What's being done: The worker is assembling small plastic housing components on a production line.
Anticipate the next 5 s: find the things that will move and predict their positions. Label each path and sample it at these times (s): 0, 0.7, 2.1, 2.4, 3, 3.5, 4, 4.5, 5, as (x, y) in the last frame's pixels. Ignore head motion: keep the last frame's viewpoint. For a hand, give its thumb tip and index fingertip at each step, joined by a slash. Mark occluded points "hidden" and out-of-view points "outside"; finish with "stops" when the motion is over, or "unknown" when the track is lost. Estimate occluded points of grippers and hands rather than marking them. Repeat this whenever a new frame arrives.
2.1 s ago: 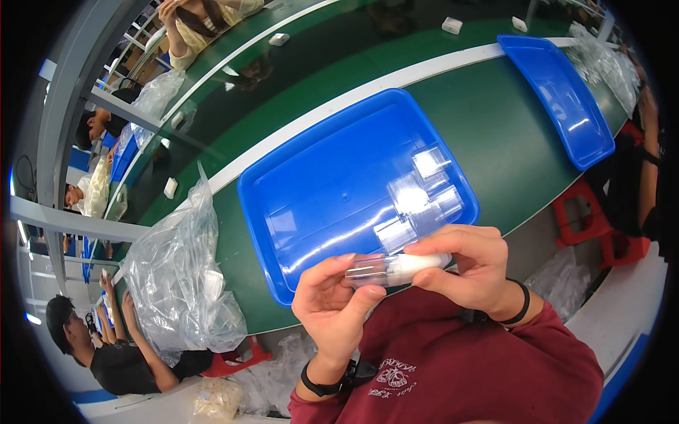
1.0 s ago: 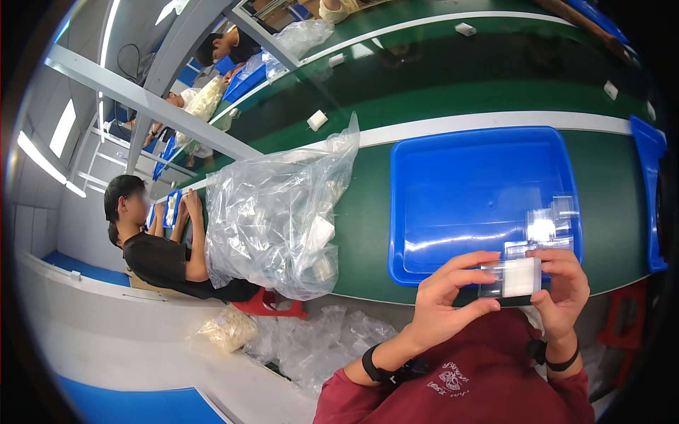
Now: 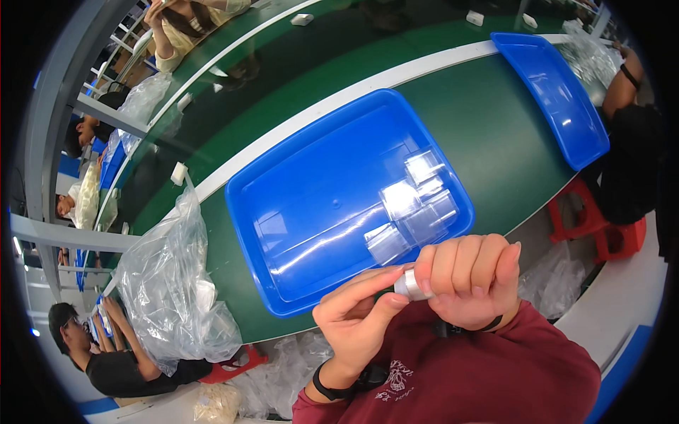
white plastic housing insert: (414, 284) (423, 276) (438, 276) (437, 283) (435, 270) (448, 304) (434, 235) (444, 265) (443, 276)
clear plastic housing shell: (420, 284) (426, 274) (441, 272) (440, 280) (437, 267) (450, 303) (436, 232) (446, 262) (447, 273)
left hand: (403, 298)/(390, 272) (414, 299)/(413, 286) (410, 296)/(402, 286) (408, 300)/(402, 291) (424, 311)/(392, 298) (405, 312)/(382, 302) (416, 269)/(415, 261) (435, 294)/(405, 282) (448, 306)/(409, 254)
right hand: (523, 247)/(479, 297) (466, 190)/(455, 238) (432, 180)/(462, 221) (436, 194)/(464, 244) (393, 207)/(425, 252) (375, 231)/(390, 274) (465, 170)/(441, 195) (446, 192)/(439, 226) (513, 236)/(485, 250)

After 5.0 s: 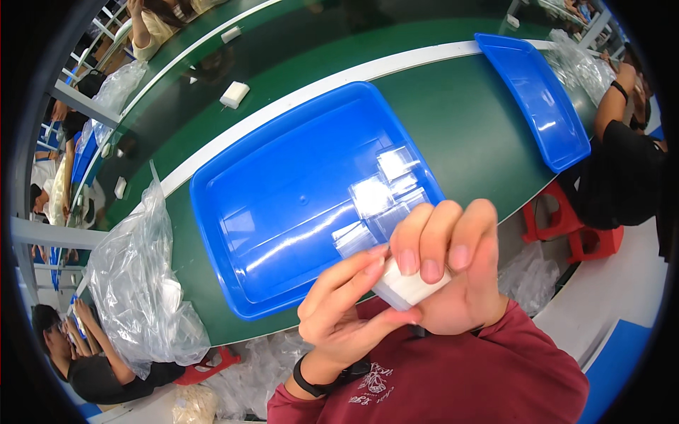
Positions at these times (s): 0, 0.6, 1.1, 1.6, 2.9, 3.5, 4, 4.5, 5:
white plastic housing insert: (411, 282) (398, 299) (350, 237) (401, 41) (452, 16) stops
clear plastic housing shell: (415, 279) (404, 297) (352, 232) (401, 41) (452, 16) stops
white plastic housing insert: (234, 94) (234, 94) (234, 94) (234, 94) (473, 194) (421, 249) (402, 262) (389, 277) (352, 270)
clear plastic housing shell: hidden hidden hidden hidden (330, 207) (343, 263) (344, 270) (344, 283) (347, 271)
left hand: (417, 312)/(373, 258) (406, 339)/(365, 271) (294, 238)/(356, 238) (286, 92)/(280, 96) (328, 220)/(304, 168) (355, 279)/(318, 223) (358, 290)/(323, 245) (357, 299)/(327, 269) (372, 312)/(339, 286)
right hand: (488, 241)/(457, 255) (395, 333)/(429, 307) (372, 231)/(365, 209) (410, 29)/(413, 29) (442, 220)/(441, 171) (402, 274)/(418, 223) (399, 284)/(402, 248) (378, 305)/(386, 259) (371, 321)/(371, 252)

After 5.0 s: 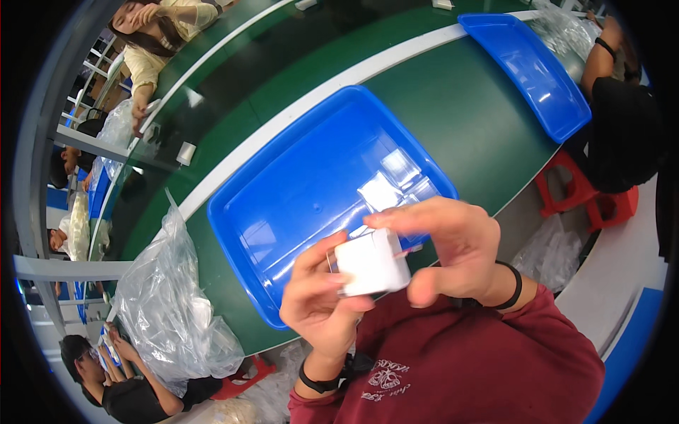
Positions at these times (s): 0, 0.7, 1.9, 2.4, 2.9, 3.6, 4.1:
white plastic housing insert: (372, 263) (404, 264) (416, 273) (436, 271) (430, 249) (412, 264) (406, 264)
clear plastic housing shell: (366, 264) (409, 264) (422, 271) (440, 269) (433, 248) (417, 261) (413, 261)
left hand: (394, 301)/(360, 279) (407, 282)/(385, 247) (419, 287)/(400, 259) (429, 291)/(419, 262) (410, 272)/(392, 243) (401, 289)/(374, 251) (404, 287)/(368, 250)
right hand: (395, 309)/(385, 242) (537, 253)/(478, 285) (537, 229)/(487, 274) (533, 198)/(512, 250) (475, 150)/(480, 204) (450, 175)/(451, 231) (463, 181)/(445, 236)

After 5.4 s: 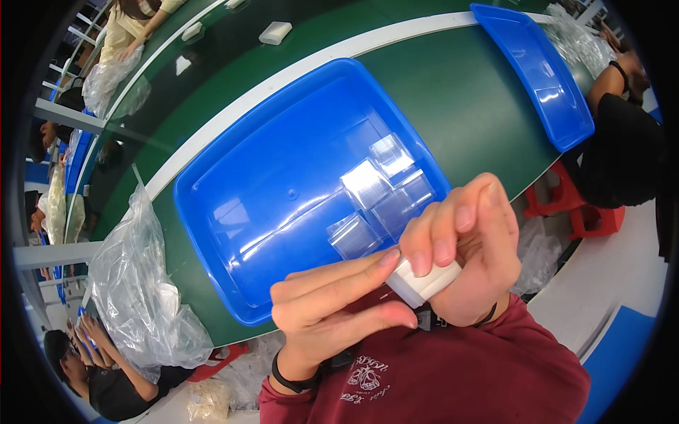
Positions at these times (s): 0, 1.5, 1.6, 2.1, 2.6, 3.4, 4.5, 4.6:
white plastic housing insert: (422, 277) (387, 227) (380, 219) (402, 55) (416, 20) outside stops
clear plastic housing shell: (426, 273) (389, 222) (383, 214) (402, 55) (416, 20) outside stops
left hand: (412, 310)/(390, 261) (318, 225)/(377, 227) (314, 218)/(379, 228) (412, 303)/(421, 272) (403, 303)/(405, 283) unknown
right hand: (499, 186)/(470, 223) (406, 228)/(401, 202) (405, 221)/(396, 195) (412, 44)/(410, 40) (321, 20)/(318, 14) unknown

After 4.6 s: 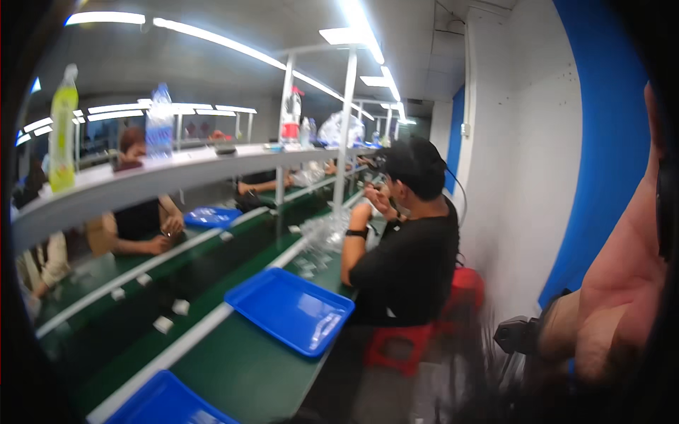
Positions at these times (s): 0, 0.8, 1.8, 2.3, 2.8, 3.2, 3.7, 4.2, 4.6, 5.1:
right hand: (607, 269)/(599, 184) (414, 422)/(367, 400) outside (373, 406)/(376, 410) unknown

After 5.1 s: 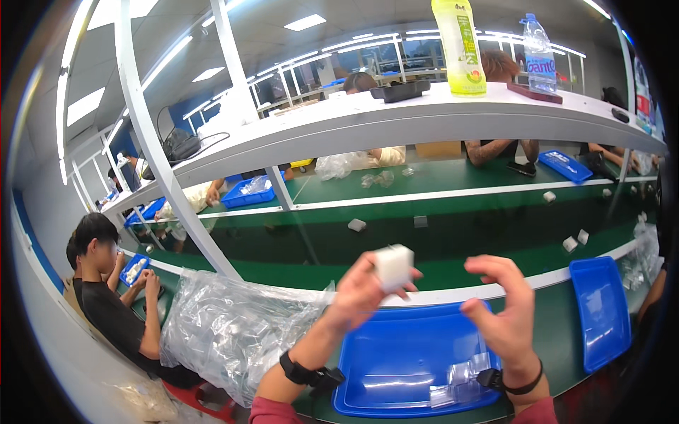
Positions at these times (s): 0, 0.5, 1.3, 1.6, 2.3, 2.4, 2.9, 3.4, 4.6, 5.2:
white plastic housing insert: (393, 267) (580, 339) (494, 377) (485, 381) (481, 381) (486, 384) (487, 389) (490, 370) (476, 378) (461, 401)
clear plastic housing shell: hidden (453, 363) (452, 375) (453, 379) (453, 383) (453, 382) (454, 387) (459, 373) (469, 390) (464, 401)
left hand: (372, 277)/(387, 253) (459, 366)/(452, 346) (446, 385)/(455, 356) (447, 388)/(455, 360) (446, 394)/(453, 367) (446, 394)/(454, 367) (447, 395)/(456, 370) (447, 391)/(456, 371) (453, 393)/(459, 370) (449, 408)/(459, 391)
right hand: (458, 305)/(468, 276) (574, 343)/(578, 318) (470, 390)/(483, 377) (467, 394)/(478, 380) (466, 399)/(477, 386) (467, 398)/(479, 385) (464, 403)/(479, 387) (471, 393)/(490, 373) (468, 408)/(481, 380) (527, 407)/(493, 421)

